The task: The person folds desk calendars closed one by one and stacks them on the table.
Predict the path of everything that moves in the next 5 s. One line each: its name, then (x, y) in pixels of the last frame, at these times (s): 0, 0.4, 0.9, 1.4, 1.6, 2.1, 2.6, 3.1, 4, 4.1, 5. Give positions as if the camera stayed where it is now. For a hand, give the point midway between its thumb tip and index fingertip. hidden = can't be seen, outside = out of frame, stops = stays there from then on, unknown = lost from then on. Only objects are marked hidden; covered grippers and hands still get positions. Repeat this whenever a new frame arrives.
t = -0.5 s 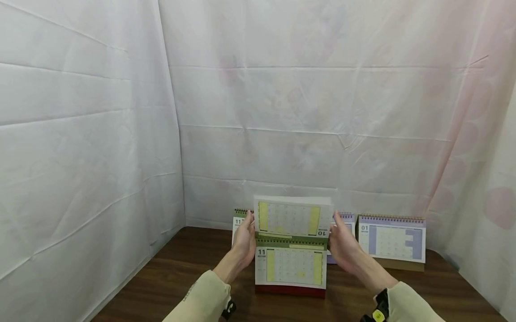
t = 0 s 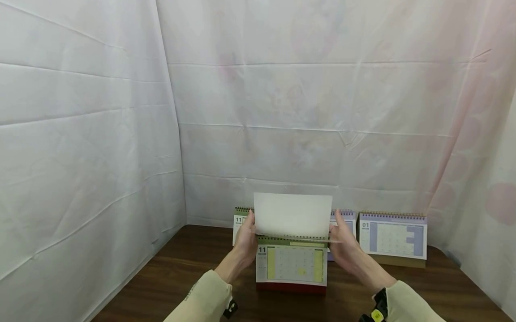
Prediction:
left hand: (256, 210) (251, 213) (258, 214) (261, 218) (261, 218) (263, 218) (265, 221) (266, 224) (252, 235) stops
right hand: (328, 215) (331, 214) (328, 213) (323, 219) (322, 220) (322, 220) (321, 220) (325, 218) (324, 235) (321, 236) (326, 236)

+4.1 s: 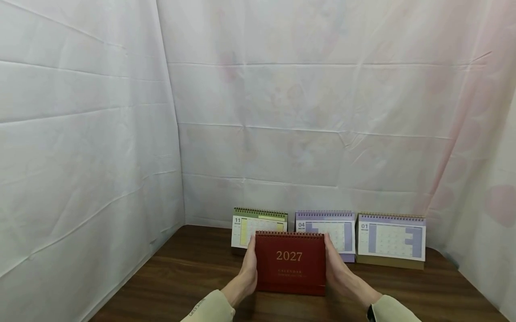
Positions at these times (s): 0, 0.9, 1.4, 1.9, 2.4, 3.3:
red 2027 desk calendar: (290, 263) (292, 264) (297, 269) (301, 276) (305, 280) (305, 280)
left hand: (251, 236) (254, 236) (259, 238) (259, 243) (260, 246) (269, 248)
right hand: (321, 237) (325, 237) (327, 242) (328, 253) (331, 258) (330, 260)

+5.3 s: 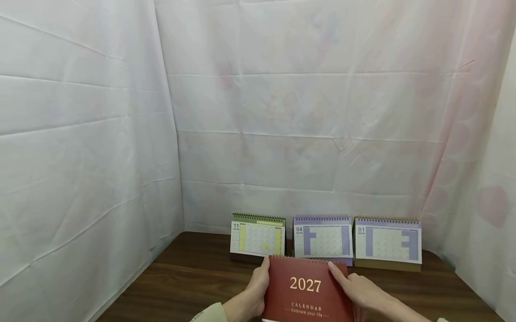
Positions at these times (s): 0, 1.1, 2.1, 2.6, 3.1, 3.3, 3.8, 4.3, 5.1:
left hand: (272, 264) (277, 260) (273, 263) (276, 266) (277, 268) (278, 269) (280, 271) (284, 267) (296, 273)
right hand: (337, 287) (333, 281) (329, 281) (329, 280) (330, 282) (329, 283) (329, 283) (330, 282) (315, 280)

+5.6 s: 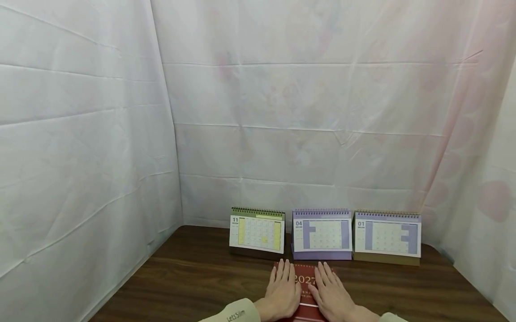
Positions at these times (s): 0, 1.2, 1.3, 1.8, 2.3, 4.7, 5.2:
left hand: (296, 276) (298, 281) (298, 281) (298, 282) (299, 282) (278, 270) (276, 273)

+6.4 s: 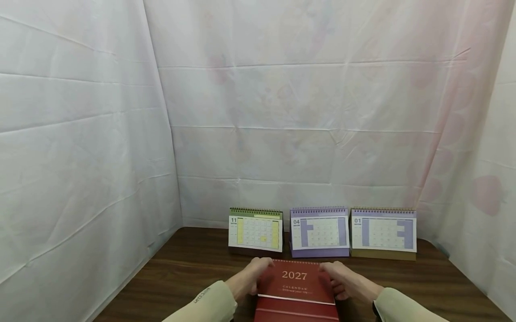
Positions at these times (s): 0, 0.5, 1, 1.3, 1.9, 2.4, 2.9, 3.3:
red 2027 desk calendar: (297, 290) (290, 291) (284, 291) (281, 291) (276, 291) (273, 291) (270, 290) (267, 291)
left hand: (269, 267) (265, 268) (258, 268) (256, 269) (251, 268) (249, 267) (246, 267) (244, 267)
right hand: (324, 275) (318, 277) (311, 277) (309, 277) (305, 277) (302, 277) (299, 276) (297, 276)

